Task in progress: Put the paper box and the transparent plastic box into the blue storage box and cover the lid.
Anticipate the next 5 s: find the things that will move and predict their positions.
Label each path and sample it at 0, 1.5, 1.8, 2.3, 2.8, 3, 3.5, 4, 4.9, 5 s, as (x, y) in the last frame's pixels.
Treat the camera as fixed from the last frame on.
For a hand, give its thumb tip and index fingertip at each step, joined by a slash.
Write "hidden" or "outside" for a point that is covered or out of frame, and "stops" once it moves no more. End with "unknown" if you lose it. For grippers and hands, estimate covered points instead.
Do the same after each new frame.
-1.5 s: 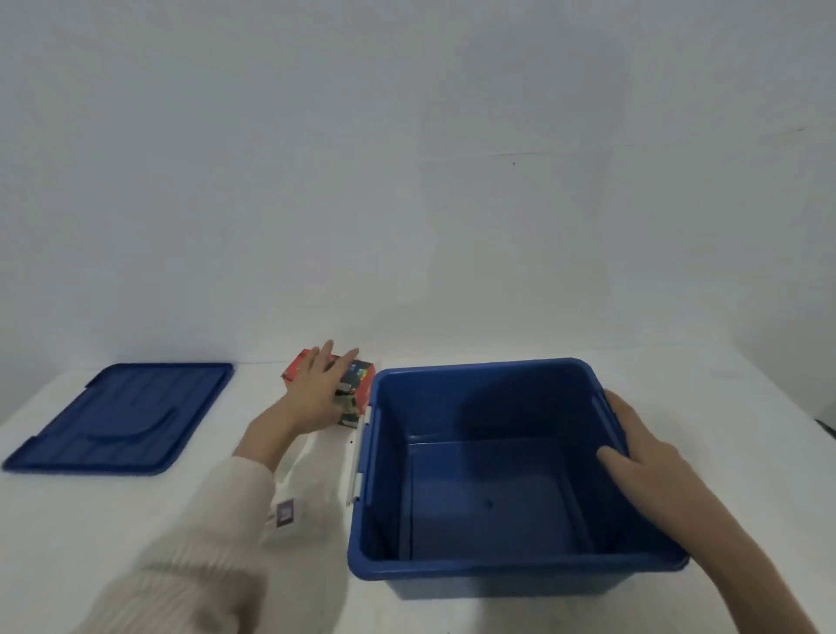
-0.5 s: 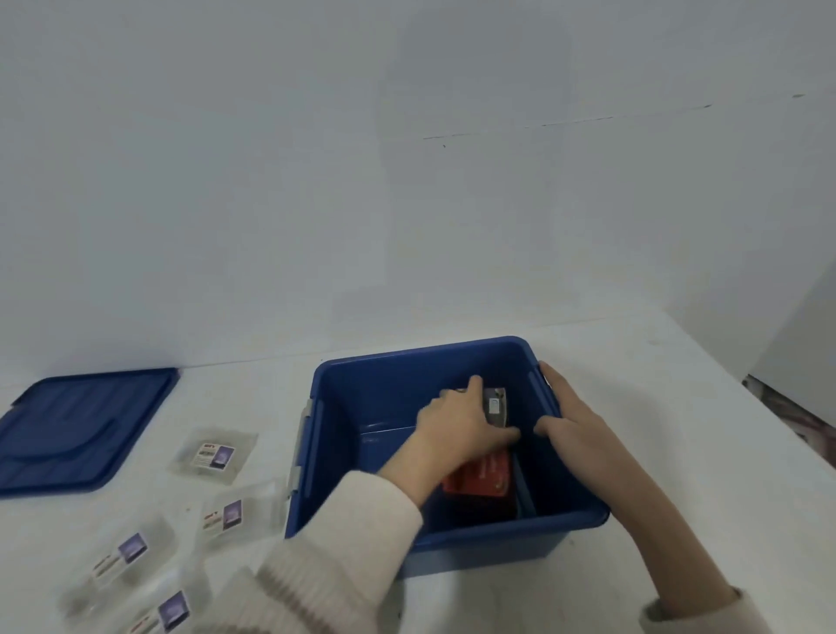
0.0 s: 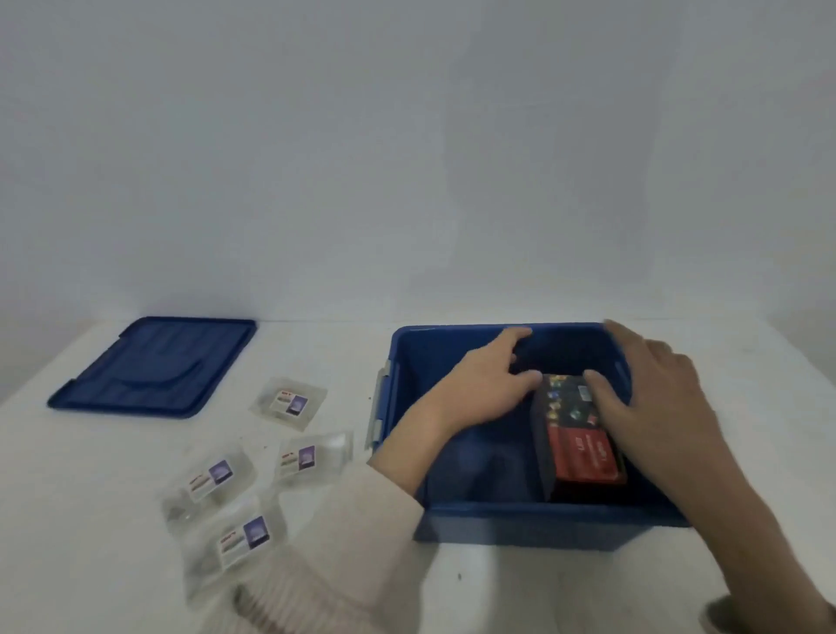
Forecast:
small clear plastic box: (290, 403) (453, 342) (476, 408) (457, 423) (464, 423) (467, 428) (458, 416) (447, 411) stops
small clear plastic box: (313, 457) (529, 300) (537, 336) (500, 434) (489, 417) (493, 411) (498, 427) (494, 420) stops
small clear plastic box: (208, 488) (208, 488) (208, 488) (208, 488) (208, 488) (208, 488) (208, 488) (210, 487) (282, 375) (349, 330)
small clear plastic box: (235, 545) (235, 545) (235, 545) (235, 545) (235, 545) (235, 545) (238, 547) (240, 549) (451, 343) (495, 334)
left hand: (540, 368)/(531, 324) (465, 370)/(466, 311) (466, 420)/(473, 375) (450, 433)/(460, 390) (456, 405)/(465, 382) (456, 398)/(461, 392) (460, 408)/(466, 382) (219, 449)/(223, 414) (290, 411)/(276, 346) (363, 364)/(348, 288)
right hand: (587, 373)/(600, 318) (513, 305)/(523, 252) (529, 364)/(533, 297) (514, 427)/(456, 410) (497, 444)/(467, 426) (499, 432)/(464, 400) (492, 426)/(485, 411) (231, 547)/(200, 488) (418, 375)/(405, 299) (456, 369)/(464, 300)

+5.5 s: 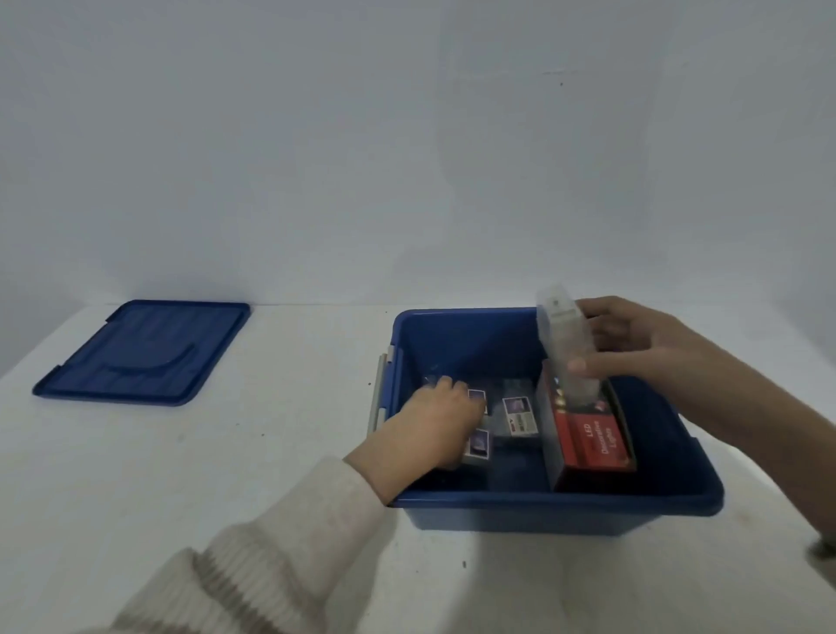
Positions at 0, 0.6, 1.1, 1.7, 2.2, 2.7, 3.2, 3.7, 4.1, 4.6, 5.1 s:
small clear plastic box: (468, 446) (463, 448) (466, 447) (411, 414) (411, 414) (411, 414) (411, 414) (411, 414) (411, 414) (411, 414) hidden
small clear plastic box: (567, 345) (515, 465) (509, 467) (480, 424) (480, 424) (480, 424) (480, 424) (480, 424) (480, 424) (480, 424) hidden
blue lid with black handle: (148, 350) (148, 350) (148, 350) (148, 350) (148, 350) (148, 350) (159, 367) (75, 423) (169, 247) (363, 157) (469, 364)
blue storage box: (539, 422) (539, 422) (539, 422) (539, 422) (483, 399) (471, 391) stops
left hand: (450, 442)/(475, 394) (446, 432)/(470, 387) (450, 426)/(471, 384) (480, 368)/(478, 327) (379, 336)/(380, 279) (247, 355)/(229, 332) (218, 379)/(217, 373) (157, 379)/(170, 369) (144, 292)/(153, 267) (203, 85)/(169, 94) (345, 339)/(332, 360)
right hand: (565, 384)/(551, 313) (532, 457)/(470, 451) (534, 469)/(480, 465) (551, 360)/(543, 325) (535, 330)/(541, 293) (300, 369)/(332, 316) (310, 373)/(325, 330) (307, 375)/(326, 341) (308, 371)/(324, 340) (499, 193)/(519, 186) (587, 345)/(582, 323)

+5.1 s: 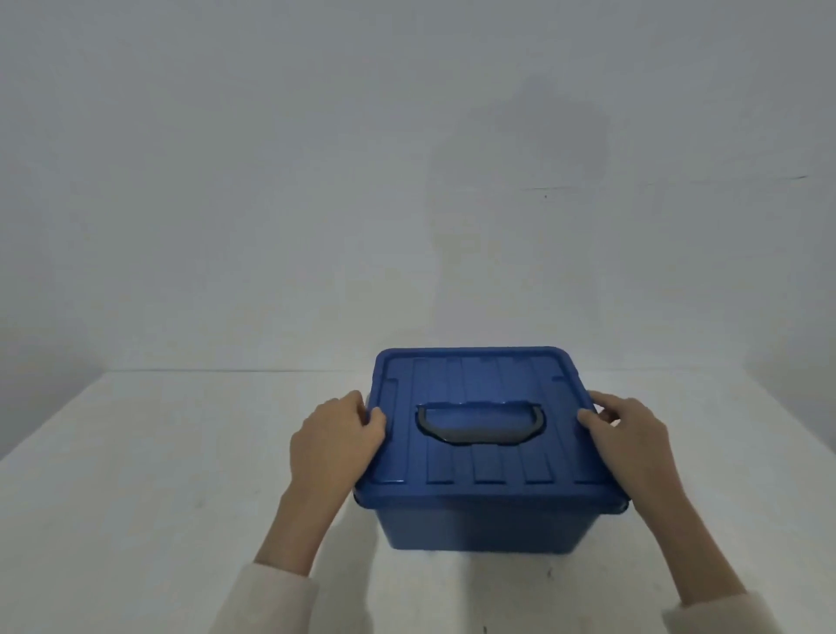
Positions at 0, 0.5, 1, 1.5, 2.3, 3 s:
left hand: (371, 403)/(359, 423) (384, 414)/(393, 428) (374, 409)/(367, 384) (388, 414)/(392, 385) (371, 403)/(391, 413) (393, 402)/(381, 415)
right hand: (583, 409)/(578, 388) (576, 423)/(569, 423) (576, 417)/(580, 394) stops

